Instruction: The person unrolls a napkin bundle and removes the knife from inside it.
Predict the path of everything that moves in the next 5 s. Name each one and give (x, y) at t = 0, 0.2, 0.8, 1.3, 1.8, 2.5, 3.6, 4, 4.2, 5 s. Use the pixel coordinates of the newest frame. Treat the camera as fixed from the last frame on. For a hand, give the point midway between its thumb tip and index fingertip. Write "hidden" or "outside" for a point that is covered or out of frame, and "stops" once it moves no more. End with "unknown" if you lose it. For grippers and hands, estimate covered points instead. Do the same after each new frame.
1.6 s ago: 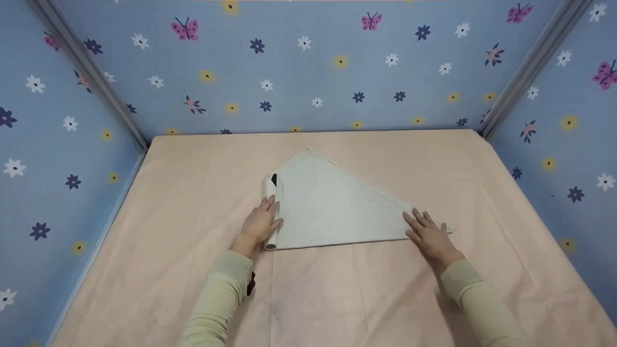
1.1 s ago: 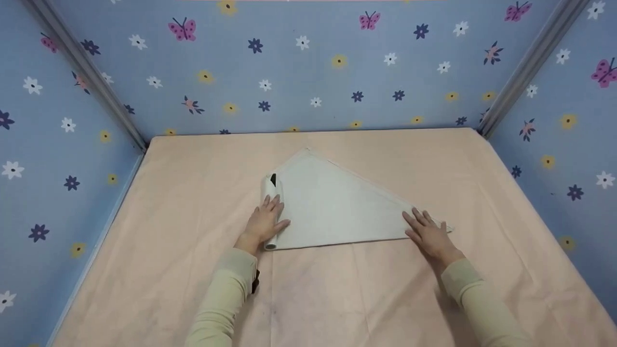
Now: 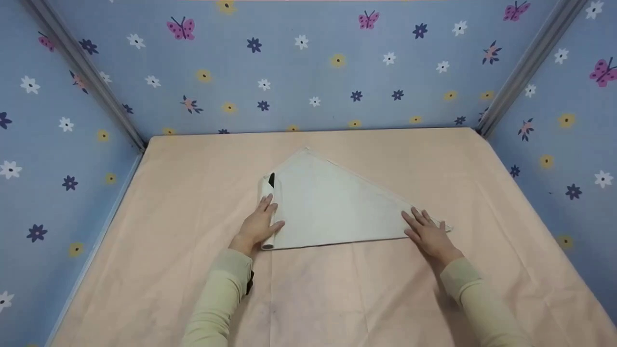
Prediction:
black knife: (272, 180) (272, 181) (270, 181) (269, 181) (266, 181) (262, 186) stops
left hand: (273, 208) (273, 208) (270, 208) (265, 207) (261, 206) (253, 207) (260, 209) (259, 211) (259, 211) (254, 212)

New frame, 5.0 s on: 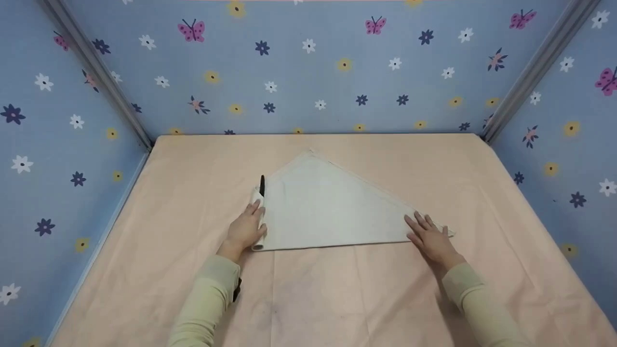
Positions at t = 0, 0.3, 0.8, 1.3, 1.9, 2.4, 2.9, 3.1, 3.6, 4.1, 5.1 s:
black knife: (262, 188) (260, 188) (255, 190) (253, 190) (253, 190) (253, 190) (253, 192) (253, 192) (252, 192) (251, 192) (245, 195)
left hand: (258, 212) (255, 212) (250, 211) (247, 211) (253, 211) (257, 215) (254, 216) (252, 216) (250, 216) (246, 215) (236, 215)

